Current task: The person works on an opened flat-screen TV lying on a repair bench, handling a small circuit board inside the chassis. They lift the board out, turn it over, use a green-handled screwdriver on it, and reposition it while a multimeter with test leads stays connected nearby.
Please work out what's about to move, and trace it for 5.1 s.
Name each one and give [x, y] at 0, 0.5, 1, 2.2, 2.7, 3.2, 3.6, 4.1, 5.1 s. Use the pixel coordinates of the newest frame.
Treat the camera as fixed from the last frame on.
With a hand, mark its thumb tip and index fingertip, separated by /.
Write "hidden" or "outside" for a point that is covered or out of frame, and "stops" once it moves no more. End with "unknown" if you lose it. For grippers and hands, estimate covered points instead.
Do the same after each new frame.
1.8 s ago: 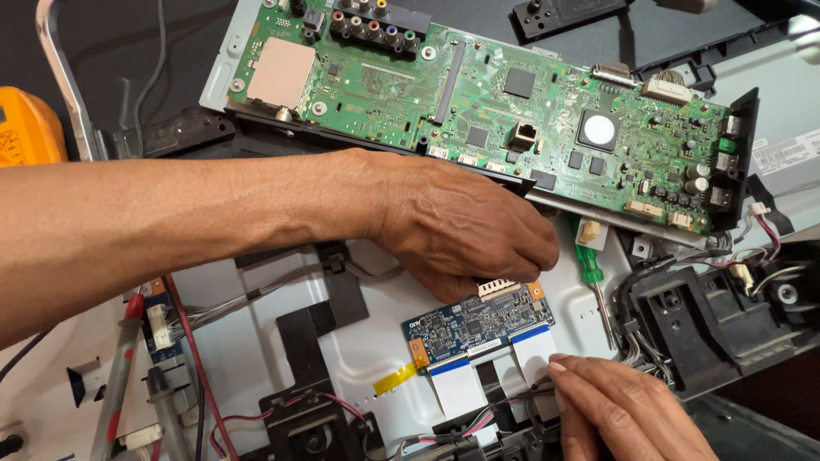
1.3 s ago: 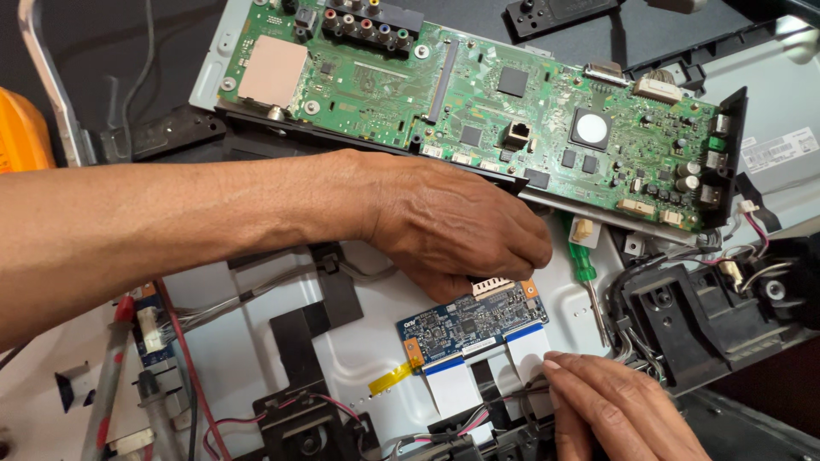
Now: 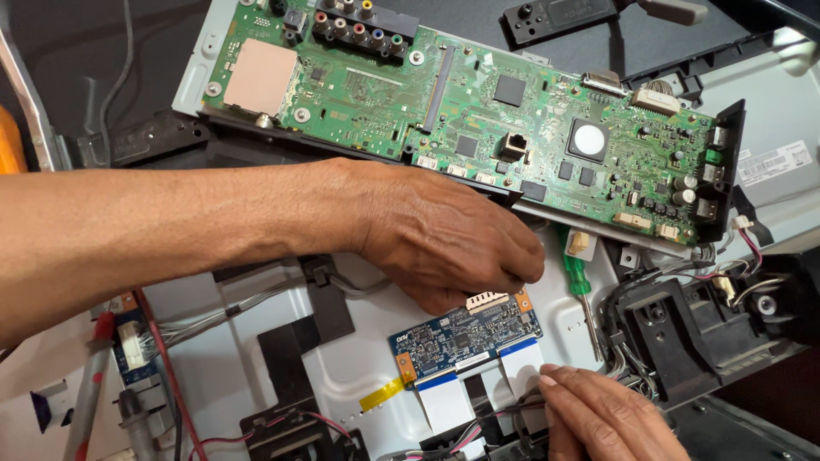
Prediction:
small blue circuit board: [464, 336] [463, 340] [466, 337] [463, 344] [459, 344] [458, 344] [459, 344] [460, 342] [488, 323]
left hand: [458, 304]/[478, 288] [466, 295]/[483, 282] [473, 293]/[481, 279] [467, 297]/[488, 278] [461, 298]/[484, 274] [461, 290]/[477, 269] [460, 291]/[482, 272] [461, 288]/[479, 268] [389, 411]/[418, 337]
right hand: [544, 386]/[548, 378] [545, 392]/[550, 384] [547, 404]/[545, 387] [433, 391]/[543, 302] [473, 329]/[526, 304] [479, 328]/[526, 301] [478, 331]/[525, 305] [480, 326]/[526, 301] [582, 319]/[612, 287]

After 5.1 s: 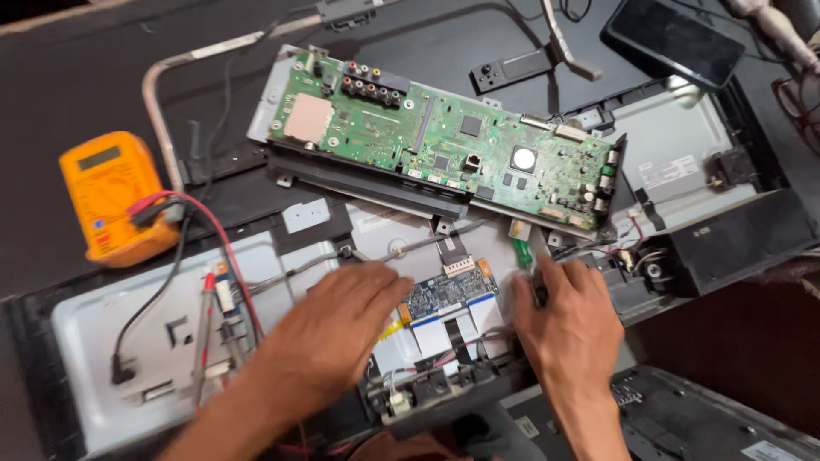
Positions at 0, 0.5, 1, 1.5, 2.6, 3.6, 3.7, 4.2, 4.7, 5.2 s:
green-handled screwdriver: [525, 259] [506, 250] [545, 260] [524, 261] [519, 265] [517, 266] [516, 267] [510, 271] [518, 271] [513, 283]
left hand: [387, 327]/[404, 281] [416, 359]/[411, 316] [418, 348]/[402, 301] [416, 349]/[403, 304] [428, 338]/[420, 292] [476, 269]/[500, 229] [468, 275]/[501, 226] [449, 279]/[471, 215] [395, 323]/[380, 274] [399, 324]/[392, 275]
right hand: [519, 281]/[540, 259] [511, 266]/[525, 263] [534, 267]/[569, 224] [512, 270]/[532, 236] [516, 263]/[517, 225] [511, 268]/[522, 239] [516, 270]/[525, 243] [506, 271]/[510, 239] [505, 268]/[516, 237] [506, 273]/[508, 242]

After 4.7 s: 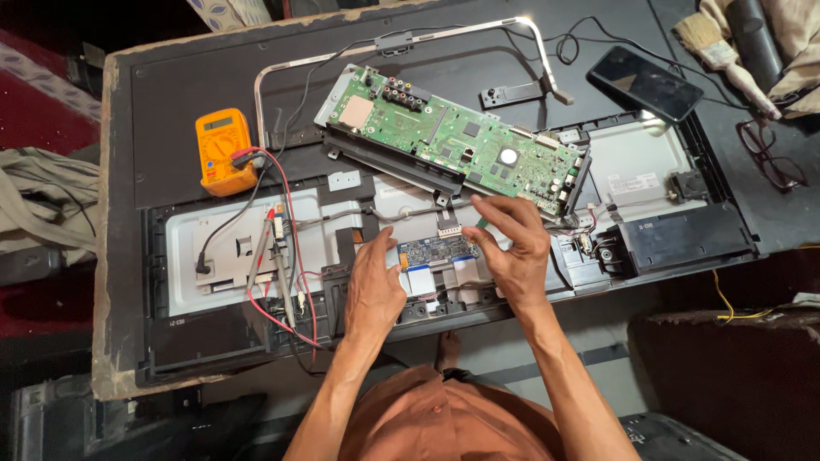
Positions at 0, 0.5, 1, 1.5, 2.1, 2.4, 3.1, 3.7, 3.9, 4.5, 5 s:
green-handled screwdriver: [480, 227] [475, 234] [478, 231] [480, 228] [478, 224] [484, 224] [534, 239] [601, 199] [624, 186] [694, 145] [417, 243]
left hand: [393, 269]/[387, 228] [396, 268]/[395, 230] [381, 264]/[388, 226] [405, 259]/[403, 222] [456, 239]/[477, 204] [459, 237]/[478, 198] [465, 234]/[485, 199] [535, 209]/[531, 193] [536, 202]/[530, 183] [390, 264]/[385, 226] [393, 274]/[400, 236]
right hand: [474, 226]/[478, 197] [473, 229]/[471, 199] [479, 227]/[477, 195] [473, 227]/[478, 195] [480, 227]/[478, 196] [480, 226]/[482, 196] [538, 228]/[539, 195] [563, 215]/[565, 205] [614, 181]/[610, 173] [685, 141]/[680, 112] [415, 246]/[415, 227]

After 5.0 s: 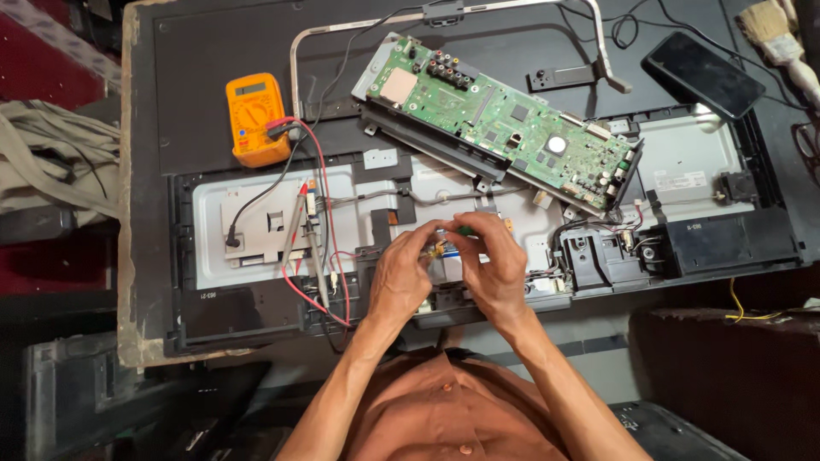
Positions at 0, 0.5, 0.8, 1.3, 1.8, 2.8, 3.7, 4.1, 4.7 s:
green-handled screwdriver: [460, 230] [454, 230] [454, 236] [446, 239] [438, 242] [452, 228] [443, 241] [440, 241] [436, 240]
right hand: [456, 233]/[460, 214] [450, 230]/[451, 215] [440, 236]/[448, 223] [439, 243]/[432, 223] [453, 244]/[429, 212] [454, 230]/[448, 199] [443, 239]/[437, 214] [443, 236]/[428, 211] [428, 251]/[427, 220]

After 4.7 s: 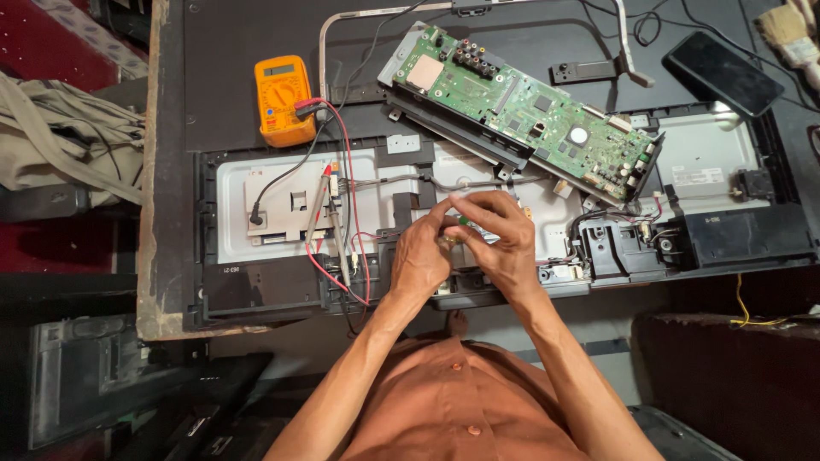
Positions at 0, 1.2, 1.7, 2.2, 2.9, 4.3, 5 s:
small blue circuit board: [471, 231] [471, 231] [471, 231] [471, 231] [471, 231] [471, 231] [501, 224]
green-handled screwdriver: [461, 220] hidden hidden hidden [484, 213] hidden [692, 148]
left hand: [445, 243]/[453, 197] [448, 239]/[452, 203] [444, 240]/[453, 203] [440, 239]/[455, 196] [456, 228]/[468, 190] [496, 231]/[484, 181] [491, 231]/[483, 185]
right hand: [452, 231]/[454, 198] [460, 225]/[449, 195] [467, 216]/[454, 182] [464, 217]/[457, 187] [484, 218]/[484, 184] [638, 202]/[633, 192] [686, 136]/[681, 131]

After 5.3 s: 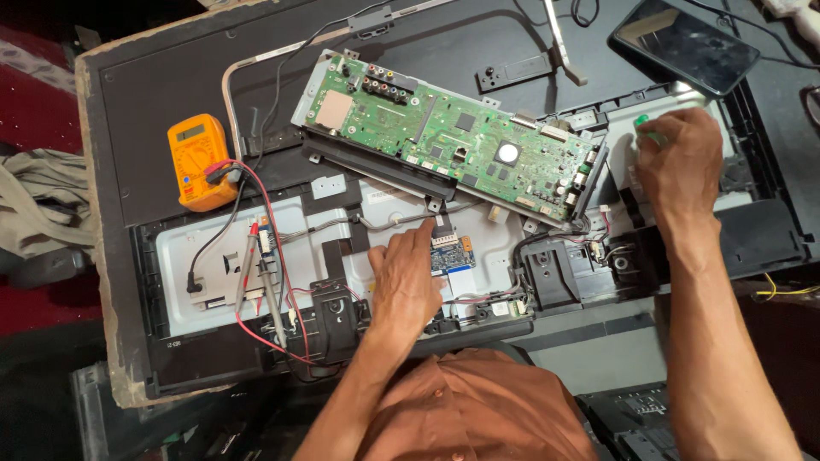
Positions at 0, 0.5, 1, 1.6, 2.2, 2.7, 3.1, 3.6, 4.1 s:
small blue circuit board: [443, 256] [430, 249] [407, 204] [381, 210] [387, 231] [388, 234] [390, 234] [390, 238] [387, 242]
green-handled screwdriver: [648, 131] [644, 158] stops
left hand: [441, 285]/[428, 221] [426, 274]/[430, 223] [390, 219]/[405, 199] [376, 208]/[394, 194] [375, 222]/[394, 211] [378, 218]/[390, 207] [377, 219]/[391, 208] stops
right hand: [641, 132]/[638, 120] [537, 235]/[541, 220] [468, 255]/[476, 231] [444, 241]/[462, 214] [427, 238]/[438, 215] [414, 241]/[435, 202] stops

